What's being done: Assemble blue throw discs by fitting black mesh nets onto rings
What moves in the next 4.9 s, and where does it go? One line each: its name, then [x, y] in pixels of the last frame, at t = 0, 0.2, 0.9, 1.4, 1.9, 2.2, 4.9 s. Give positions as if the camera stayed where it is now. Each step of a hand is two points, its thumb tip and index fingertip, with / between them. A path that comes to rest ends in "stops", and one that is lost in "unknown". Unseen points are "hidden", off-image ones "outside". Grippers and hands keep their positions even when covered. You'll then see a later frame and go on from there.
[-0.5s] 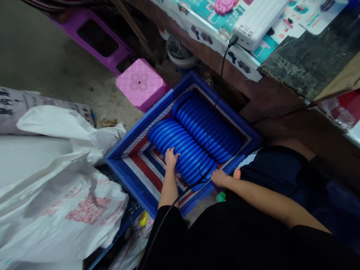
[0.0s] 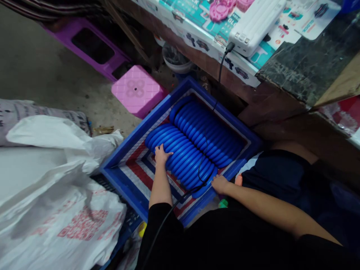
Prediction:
left hand: [172, 152]/[163, 144] [171, 151]/[163, 144] [162, 143]/[157, 139] [177, 148]/[172, 144] [196, 178]/[192, 173] unknown

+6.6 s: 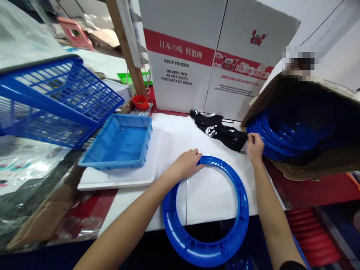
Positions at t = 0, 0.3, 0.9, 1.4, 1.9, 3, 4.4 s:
black mesh net with white logo: hidden hidden hidden hidden hidden [214, 180] [214, 168]
black mesh net with white logo: [224, 134] [248, 133] [220, 136] [220, 136] [205, 133] [204, 137] [204, 137]
left hand: [202, 165]/[199, 159] [204, 167]/[202, 160] [204, 168]/[206, 157] [221, 145]/[221, 141] [205, 139]/[204, 131] [212, 181]/[215, 168] [208, 160]/[211, 139]
right hand: [246, 137]/[242, 138] [259, 136]/[254, 136] [231, 141]/[228, 138] [227, 145]/[224, 142] [258, 136]/[255, 139] [234, 174]/[231, 171] [215, 162]/[205, 162]

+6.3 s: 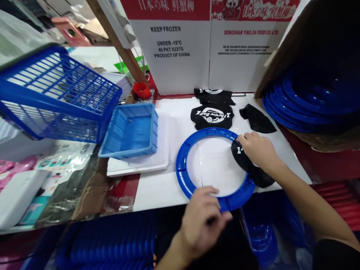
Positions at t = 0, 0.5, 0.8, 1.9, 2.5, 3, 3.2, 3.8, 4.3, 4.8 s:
black mesh net with white logo: [251, 161] [225, 184] [225, 173] [223, 173] [221, 170] [221, 171] [220, 169] [217, 167] [220, 169] [220, 166]
left hand: [225, 210]/[222, 217] [206, 137]/[206, 138] [203, 146]/[202, 148] [210, 171]/[216, 161] [205, 166]/[208, 163] [202, 172]/[213, 165] [202, 175]/[212, 172] [224, 186]/[232, 173] [222, 153]/[224, 148] [220, 138]/[219, 141]
right hand: [244, 145]/[240, 146] [219, 153]/[223, 159] [217, 146]/[220, 147] [220, 152]/[213, 148] [227, 161]/[228, 158] [228, 154]/[231, 158] [227, 148]/[229, 153] [226, 143]/[221, 146] [229, 142]/[224, 145] [227, 136]/[224, 139]

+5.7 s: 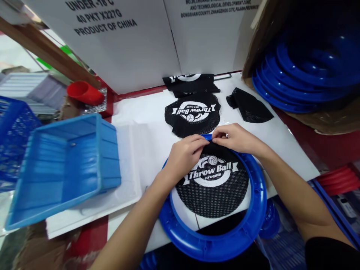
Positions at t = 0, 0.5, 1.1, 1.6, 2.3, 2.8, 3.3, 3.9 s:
blue plastic ring: [212, 198] [213, 197] [211, 207] [211, 207] [196, 208] [196, 209] [198, 205] [197, 199]
black mesh net with white logo: [211, 178] [212, 179] [214, 182] [208, 173] [201, 177] [200, 181] [203, 186] [202, 182]
left hand: [203, 143]/[209, 145] [204, 145]/[209, 145] [198, 163]/[212, 155] [206, 198]/[209, 204] [206, 209]/[213, 204] [207, 222]/[210, 220] [204, 234]/[206, 239] [204, 230]/[206, 235]
right hand: [214, 140]/[212, 143] [218, 141]/[216, 145] [234, 205]/[226, 203] [224, 205]/[216, 198] [219, 198]/[210, 195] [224, 209]/[209, 216] [227, 221]/[220, 234] [227, 221]/[226, 230]

